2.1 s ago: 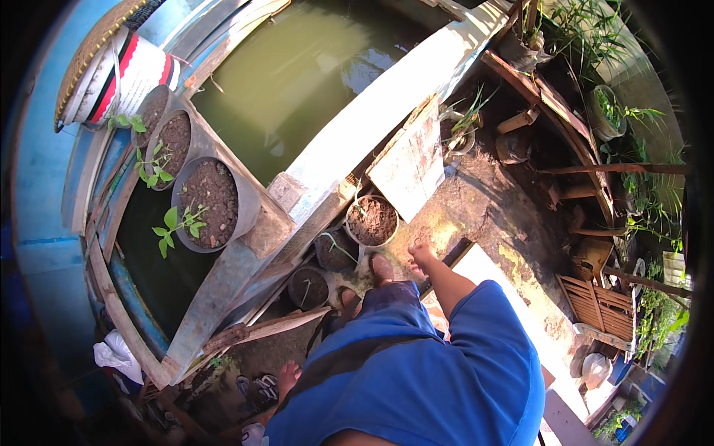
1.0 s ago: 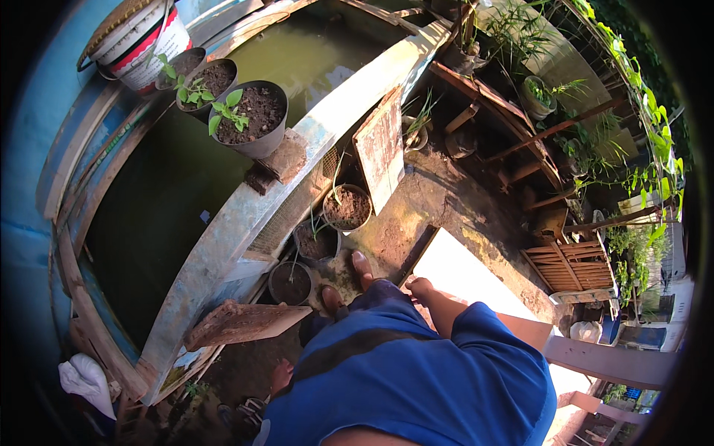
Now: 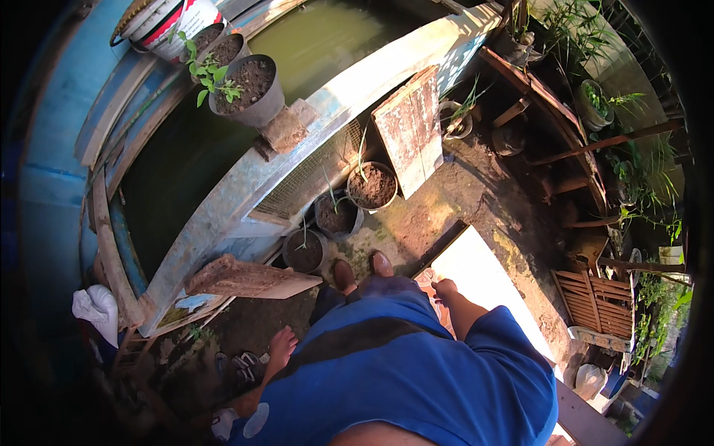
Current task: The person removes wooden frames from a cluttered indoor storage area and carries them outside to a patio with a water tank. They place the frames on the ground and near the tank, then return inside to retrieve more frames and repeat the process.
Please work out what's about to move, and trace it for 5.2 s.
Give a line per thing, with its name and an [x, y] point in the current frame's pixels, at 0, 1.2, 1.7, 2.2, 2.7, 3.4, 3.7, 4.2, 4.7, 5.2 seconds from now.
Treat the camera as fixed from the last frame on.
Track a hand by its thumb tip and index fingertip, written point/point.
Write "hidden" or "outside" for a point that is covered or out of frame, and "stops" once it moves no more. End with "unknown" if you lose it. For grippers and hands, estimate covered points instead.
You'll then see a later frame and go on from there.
left hand: [288, 326]/[291, 329] [299, 318]/[301, 320] [304, 336]/[302, 328] [315, 358]/[310, 348] [323, 370]/[320, 366] [315, 394]/[312, 390] [331, 401]/[329, 399] [346, 401]/[348, 398] [245, 415]/[249, 414] [247, 414]/[252, 411]
right hand: [429, 282]/[433, 287] [427, 261]/[431, 264] [416, 257]/[421, 263] [417, 255]/[422, 256] [380, 251]/[387, 256] [320, 289]/[329, 284] [291, 299]/[300, 297] [257, 322]/[259, 315] [222, 320]/[224, 318] [187, 342]/[187, 334]

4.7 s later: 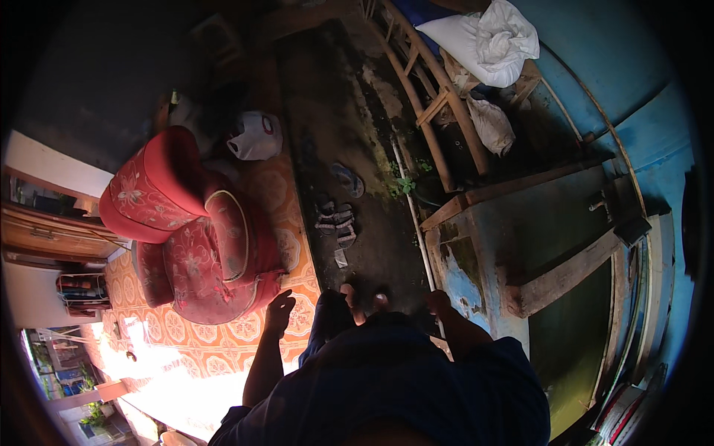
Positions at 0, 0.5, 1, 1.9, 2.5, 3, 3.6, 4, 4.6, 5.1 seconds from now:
left hand: [291, 301]/[289, 293] [279, 246]/[282, 250] [297, 144]/[296, 148] [278, 155]/[277, 158] [271, 91]/[270, 94] [295, 13]/[296, 5] [258, 70]/[258, 79] [254, 52]/[256, 58] [249, 32]/[249, 36] [241, 14]/[240, 19]
right hand: [422, 296]/[424, 302] [417, 229]/[426, 233] [476, 183]/[503, 184] [407, 171]/[415, 179] [344, 47]/[343, 59] outside/[281, 11] [316, 17]/[319, 22] [325, 16]/[331, 20] [307, 8]/[309, 9] outside

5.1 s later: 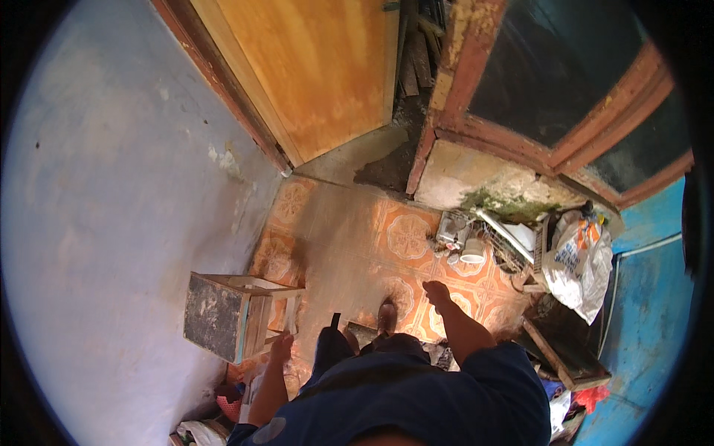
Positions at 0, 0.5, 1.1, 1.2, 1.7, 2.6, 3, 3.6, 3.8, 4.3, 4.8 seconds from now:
left hand: [292, 338]/[288, 333] [276, 301]/[280, 303] [273, 186]/[275, 187] [272, 163]/[272, 165] [321, 62]/[318, 65] [374, 62]/[374, 64] [404, 52]/[402, 56] [424, 44]/[415, 48] [415, 50]/[408, 57] [437, 28]/[433, 33] [441, 31]/[440, 36]
right hand: [422, 284]/[424, 289] [416, 256]/[423, 268] [389, 179]/[395, 187] [391, 173]/[397, 181] [401, 157]/[411, 163] [428, 134]/[429, 145] [464, 132]/[458, 139] [516, 101]/[513, 106] [513, 95]/[512, 99] [514, 52]/[513, 56] [514, 66]/[517, 70]

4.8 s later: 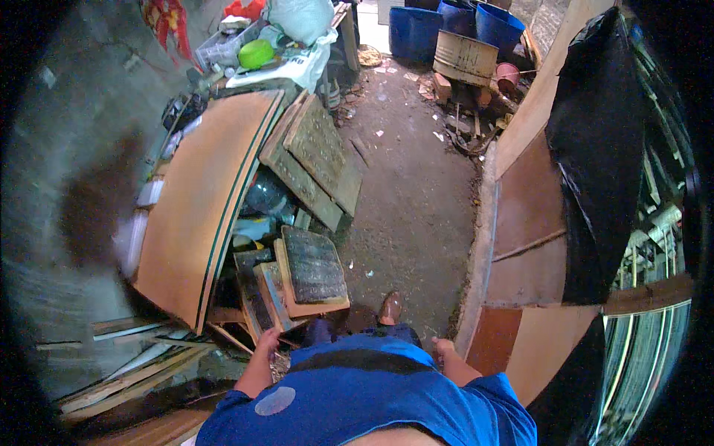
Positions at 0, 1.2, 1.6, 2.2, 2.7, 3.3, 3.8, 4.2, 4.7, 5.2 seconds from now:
brown wooden board frame: [326, 152] [326, 152] [326, 152] [346, 166] [362, 169] [378, 255] [420, 298] [460, 290] [478, 277] [475, 322]
thick weathered wooden board frame: [298, 181] [298, 181] [298, 181] [298, 181] [298, 181] [312, 180] [336, 186] [335, 194] [337, 228] [319, 310]
left hand: [280, 328]/[280, 331] [289, 165]/[270, 155] [309, 159]/[291, 144] [339, 155]/[327, 151] [364, 167]/[354, 164] [413, 248]/[406, 255] [460, 285]/[457, 295] [501, 281]/[506, 288] [507, 260]/[516, 267] [502, 307]/[510, 315]
right hand: [430, 338]/[431, 345] [446, 197]/[450, 202] [376, 151]/[378, 151] [376, 120]/[378, 120] [307, 119]/[296, 112] [315, 139]/[290, 129] [353, 148]/[326, 153] [345, 154]/[319, 164] [337, 184]/[310, 203] [318, 301]/[286, 319]

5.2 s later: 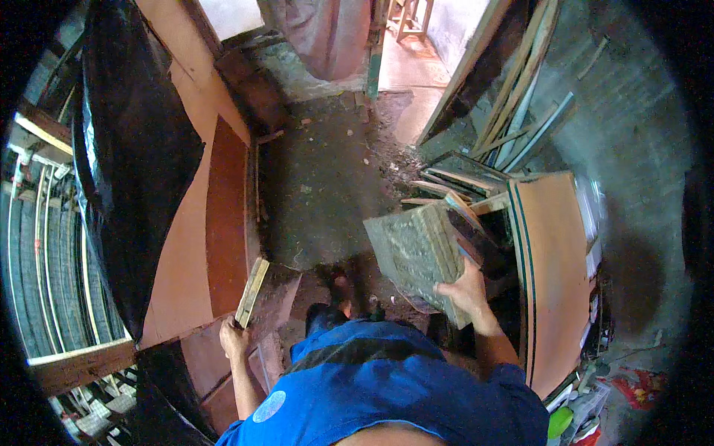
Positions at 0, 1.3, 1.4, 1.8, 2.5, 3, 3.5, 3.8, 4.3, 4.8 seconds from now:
brown wooden board frame: [263, 299] [290, 137] [297, 122] [313, 84] [334, 64] [364, 57] [400, 38] [413, 33] [412, 26] [389, 15]
thick weathered wooden board frame: [418, 259] [417, 81] [413, 73] [409, 46] [414, 31] [433, 31] [451, 37] [457, 42] [455, 22] [439, 0]
left hand: [248, 328]/[236, 322] [268, 140]/[259, 135] [275, 124]/[267, 119] [294, 84]/[290, 79] [311, 59]/[304, 55] [346, 50]/[343, 45] [389, 30]/[386, 26] [403, 25]/[399, 22] [408, 17]/[402, 15] [391, 9]/[385, 8]
right hand: [437, 286]/[455, 251] [424, 95]/[436, 90] [423, 86]/[435, 82] [419, 53]/[433, 50] [424, 33]/[438, 34] [440, 34]/[453, 37] [452, 44]/[466, 46] [462, 48]/[474, 51] [461, 25]/[469, 28] [446, 3]/[451, 2]

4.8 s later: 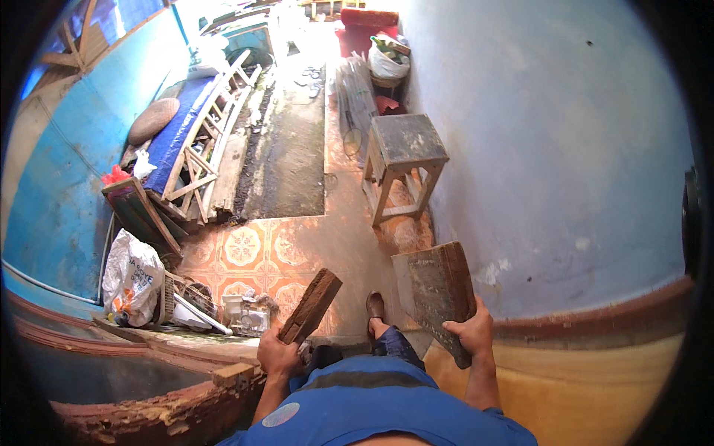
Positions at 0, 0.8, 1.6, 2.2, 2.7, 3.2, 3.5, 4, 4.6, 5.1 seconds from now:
brown wooden board frame: [311, 308] [255, 239] [234, 158] [238, 124] [236, 98] [241, 74] [250, 61] [257, 47] [266, 32] [274, 23]
thick weathered wooden board frame: [436, 295] [358, 172] [325, 95] [320, 75] [305, 57] [298, 45] [299, 36] [297, 24] [303, 19] [308, 13]
left hand: [298, 339]/[286, 330] [246, 264]/[230, 268] [221, 168]/[207, 172] [224, 129]/[212, 135] [230, 102]/[218, 107] [234, 76]/[224, 79] [241, 62]/[233, 64] [253, 48]/[247, 50] [260, 32]/[255, 33] [267, 22]/[262, 24]
right hand: [446, 323]/[468, 295] [375, 182]/[382, 163] [333, 98]/[344, 90] [326, 77]/[337, 71] [310, 55]/[319, 51] [303, 45]/[310, 43] [303, 35]/[310, 34] [302, 21]/[309, 19] [306, 17]/[312, 16] [310, 12]/[317, 12]

